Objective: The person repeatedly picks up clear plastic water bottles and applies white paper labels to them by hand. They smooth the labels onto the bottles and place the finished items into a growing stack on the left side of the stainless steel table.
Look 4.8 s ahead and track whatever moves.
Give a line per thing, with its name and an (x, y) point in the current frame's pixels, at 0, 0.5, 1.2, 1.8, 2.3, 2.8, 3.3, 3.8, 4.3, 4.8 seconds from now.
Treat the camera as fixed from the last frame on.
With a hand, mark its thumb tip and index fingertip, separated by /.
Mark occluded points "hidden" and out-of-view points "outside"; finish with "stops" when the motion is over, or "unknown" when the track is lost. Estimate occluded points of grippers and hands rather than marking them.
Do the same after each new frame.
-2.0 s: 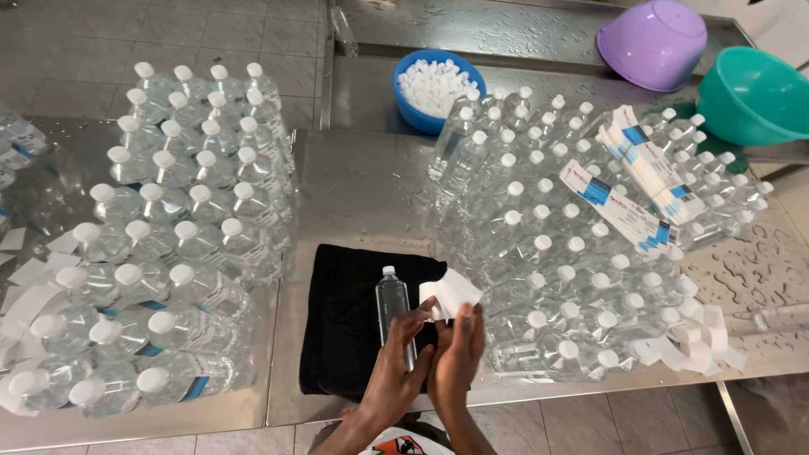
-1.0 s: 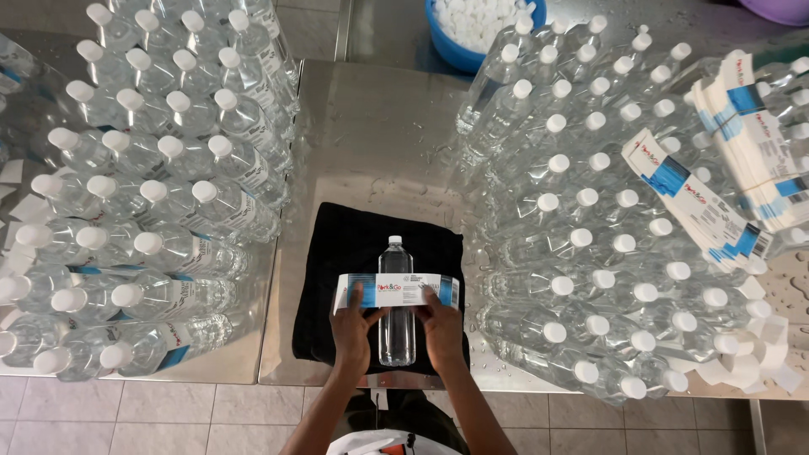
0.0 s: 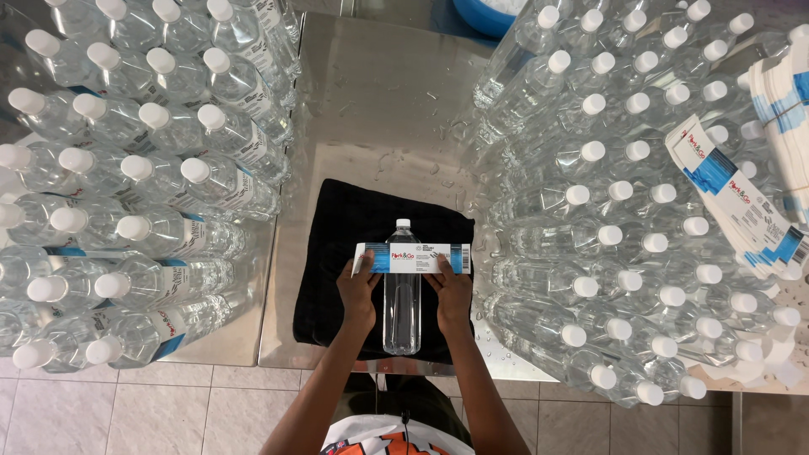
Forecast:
clear plastic water bottle: (402, 292) (402, 292) (402, 292) (404, 271) (397, 268) (398, 282) (399, 286) stops
white and blue bottle label: (412, 258) (412, 258) (409, 257) (406, 263) (396, 278) (390, 292) (391, 299) (384, 293) (387, 300) (385, 300)
left hand: (374, 257)/(374, 264) (375, 257)/(375, 264) (380, 252)/(375, 255) (378, 247)/(384, 246) (378, 262)/(377, 260) (403, 324)/(376, 251) (410, 314)/(399, 268) (412, 322)/(399, 269) (413, 325)/(402, 270) (422, 320)/(401, 270)
right hand: (441, 262)/(442, 278) (442, 262)/(445, 279) (434, 261)/(437, 275) (441, 244)/(442, 267) (431, 247)/(422, 245) (434, 276)/(437, 250) (397, 345)/(429, 300) (426, 307)/(430, 269) (434, 279)/(405, 256) (432, 252)/(380, 267)

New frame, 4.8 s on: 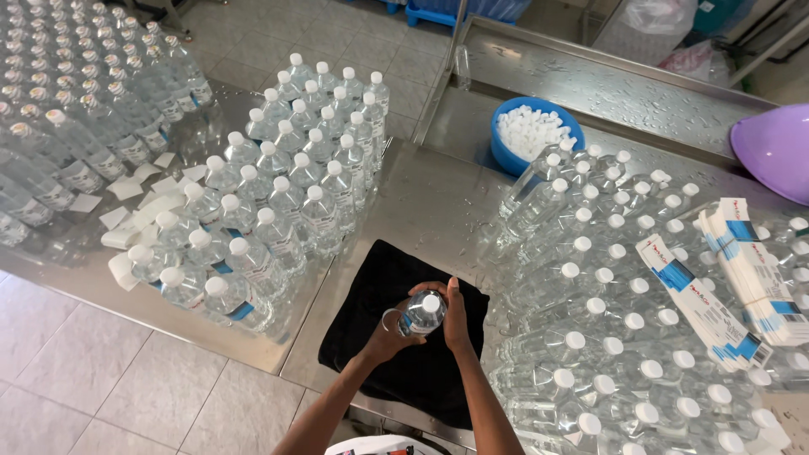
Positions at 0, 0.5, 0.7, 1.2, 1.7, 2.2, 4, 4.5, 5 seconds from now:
clear plastic water bottle: (422, 315) (421, 316) (423, 315) (424, 314) (426, 314) (424, 310) (312, 255) stops
left hand: (439, 346)/(429, 306) (417, 344)/(402, 330) (421, 351)/(406, 324) (411, 307)/(423, 286) (422, 285)/(441, 281) (410, 281)/(439, 292) (454, 363)/(473, 330) (452, 352)/(457, 314) (560, 313)/(562, 263)
right hand: (459, 284)/(415, 295) (454, 286)/(409, 298) (452, 287)/(410, 296) (432, 292)/(424, 293) (424, 298)/(426, 292) (423, 341)/(431, 311) (471, 356)/(445, 317) (415, 383)/(445, 355) (631, 449)/outside

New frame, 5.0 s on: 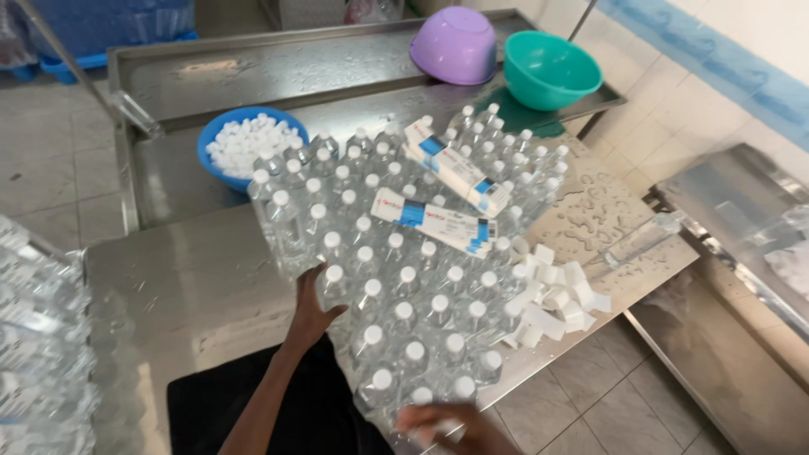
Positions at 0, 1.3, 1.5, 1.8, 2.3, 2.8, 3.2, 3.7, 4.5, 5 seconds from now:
clear plastic water bottle: (332, 297) (285, 432) (286, 433) (276, 416) stops
white and blue bottle label: hidden (333, 350) (290, 407) outside outside outside outside outside (364, 429) hidden
long white backing paper strip: hidden hidden hidden hidden hidden hidden hidden hidden (404, 413) (557, 326)
left hand: (354, 312)/(328, 267) (288, 391)/(246, 400) (267, 403)/(241, 391) outside/(171, 425) outside outside outside outside/(299, 446) outside/(373, 435) unknown
right hand: (441, 410)/(439, 421) (363, 354)/(359, 337) (318, 410)/(314, 392) (270, 451)/(264, 434) outside outside outside outside/(316, 448) (438, 392)/(431, 402) (611, 324)/(600, 324)

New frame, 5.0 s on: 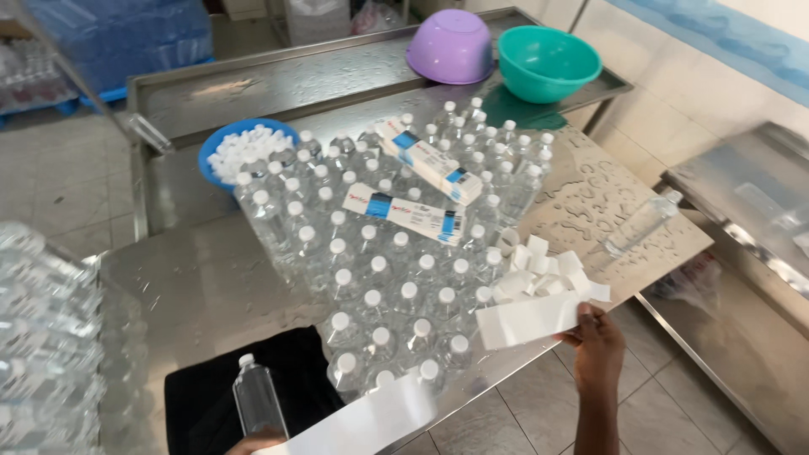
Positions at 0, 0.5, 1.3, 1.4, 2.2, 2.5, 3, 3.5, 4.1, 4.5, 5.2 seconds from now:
white and blue bottle label: hidden hidden outside outside outside outside outside outside (157, 414) (179, 414) (238, 420)
long white backing paper strip: (531, 320) (538, 303) hidden hidden hidden hidden hidden hidden hidden hidden hidden
right hand: (584, 315)/(574, 316) (555, 276)/(554, 271) outside outside outside outside outside outside (184, 409)/(180, 414) outside/(189, 431) (282, 409)/(266, 414)

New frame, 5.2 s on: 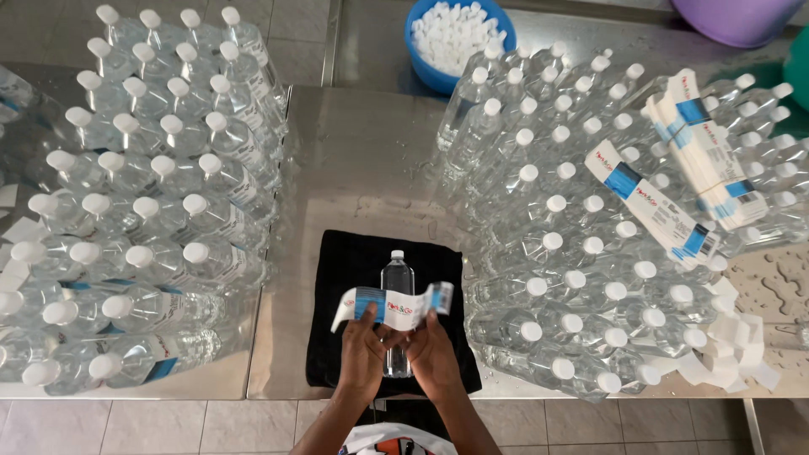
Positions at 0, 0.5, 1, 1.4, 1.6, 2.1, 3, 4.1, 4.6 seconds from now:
clear plastic water bottle: (397, 316) (397, 316) (397, 316) (397, 316) (397, 316) (397, 316) (396, 321) (389, 303) (387, 303)
white and blue bottle label: (394, 307) (407, 298) (405, 287) (405, 287) (406, 286) (405, 287) (400, 285) (384, 309) (378, 309)
left hand: (374, 312)/(381, 312) (370, 299)/(362, 293) (370, 290)/(370, 291) (372, 290)/(371, 292) (372, 290)/(371, 292) (372, 290)/(370, 288) (374, 283)/(380, 289) (393, 334)/(378, 278) (403, 326)/(387, 273)
right hand: (433, 318)/(415, 313) (428, 304)/(432, 302) (429, 289)/(429, 299) (428, 286)/(430, 301) (429, 286)/(430, 300) (429, 288)/(428, 299) (420, 289)/(417, 292) (421, 315)/(432, 299) (425, 320)/(421, 286)

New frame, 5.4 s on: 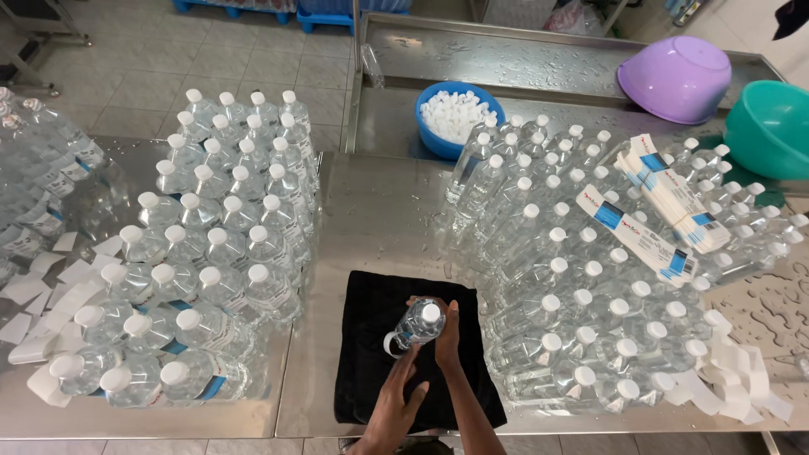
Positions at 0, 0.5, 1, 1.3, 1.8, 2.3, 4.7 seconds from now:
clear plastic water bottle: (418, 325) (423, 320) (426, 317) (427, 319) (427, 320) (427, 324) (265, 340)
left hand: (427, 386)/(418, 350) (451, 375)/(406, 337) (421, 351)/(401, 318) (424, 349)/(404, 315) (407, 320)/(423, 296) (412, 298)/(436, 301) unknown
right hand: (454, 305)/(414, 303) (450, 294)/(413, 308) (446, 327)/(435, 303) (399, 354)/(425, 315) (397, 342)/(422, 311) (397, 342)/(420, 314) (410, 395)/(421, 372)

